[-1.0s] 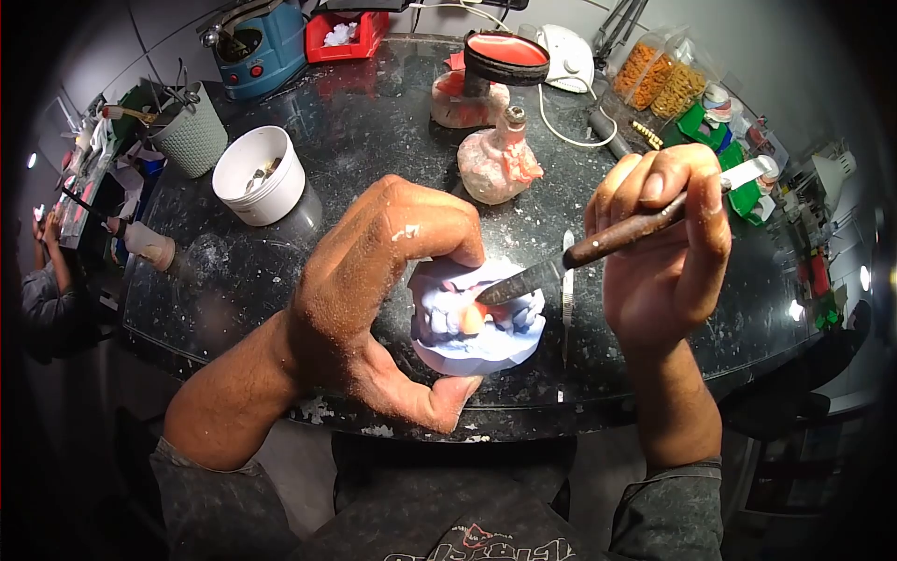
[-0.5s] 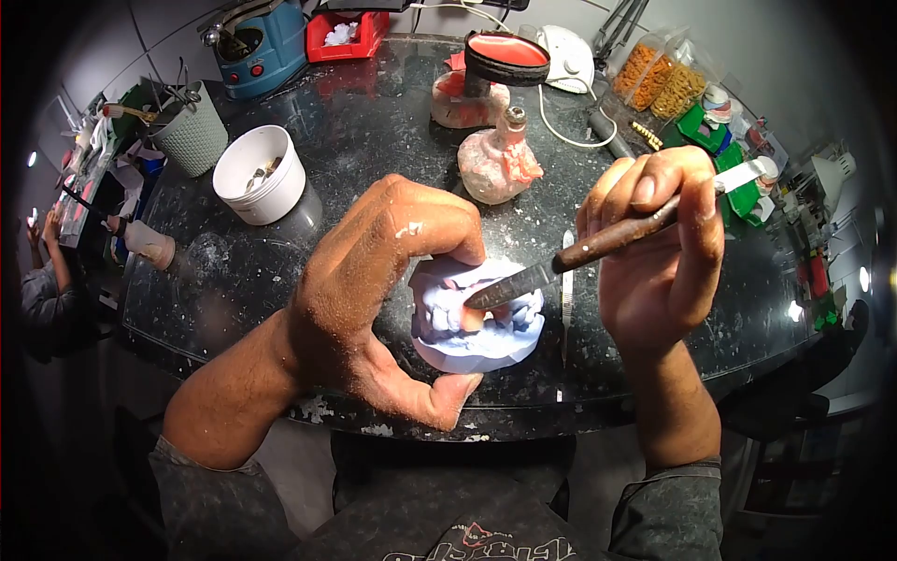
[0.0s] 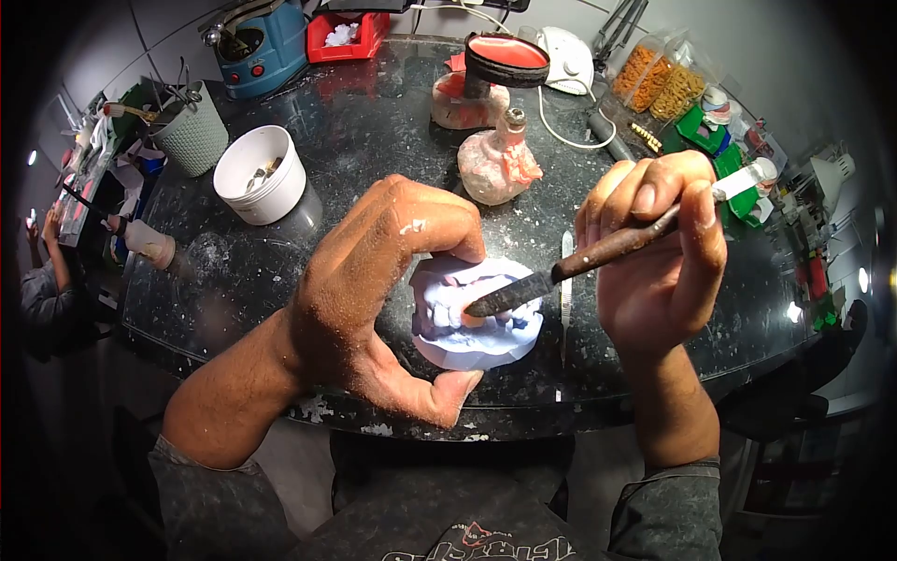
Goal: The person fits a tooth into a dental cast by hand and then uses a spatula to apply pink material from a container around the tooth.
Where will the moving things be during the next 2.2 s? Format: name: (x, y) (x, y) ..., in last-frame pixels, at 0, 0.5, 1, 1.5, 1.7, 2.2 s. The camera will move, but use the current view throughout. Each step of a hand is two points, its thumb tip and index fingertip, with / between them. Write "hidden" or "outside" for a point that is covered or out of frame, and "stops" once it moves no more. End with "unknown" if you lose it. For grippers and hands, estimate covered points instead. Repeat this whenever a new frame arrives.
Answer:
light blue dental cast: (476, 313) (476, 311) (473, 291) (425, 220) (428, 222) (437, 224)
wooden-handled wax spatula: (622, 241) (621, 239) (649, 190) (606, 187) (595, 208) hidden
left hand: (464, 371)/(470, 245) (460, 364)/(470, 238) (463, 339)/(468, 226) (426, 245)/(438, 177) (429, 245)/(441, 179) (433, 250)/(450, 181)
right hand: (710, 197)/(644, 186) (705, 199)/(645, 189) (715, 141)/(672, 154) (603, 122)/(591, 173) (580, 172)/(590, 196) (599, 174)/(610, 179)

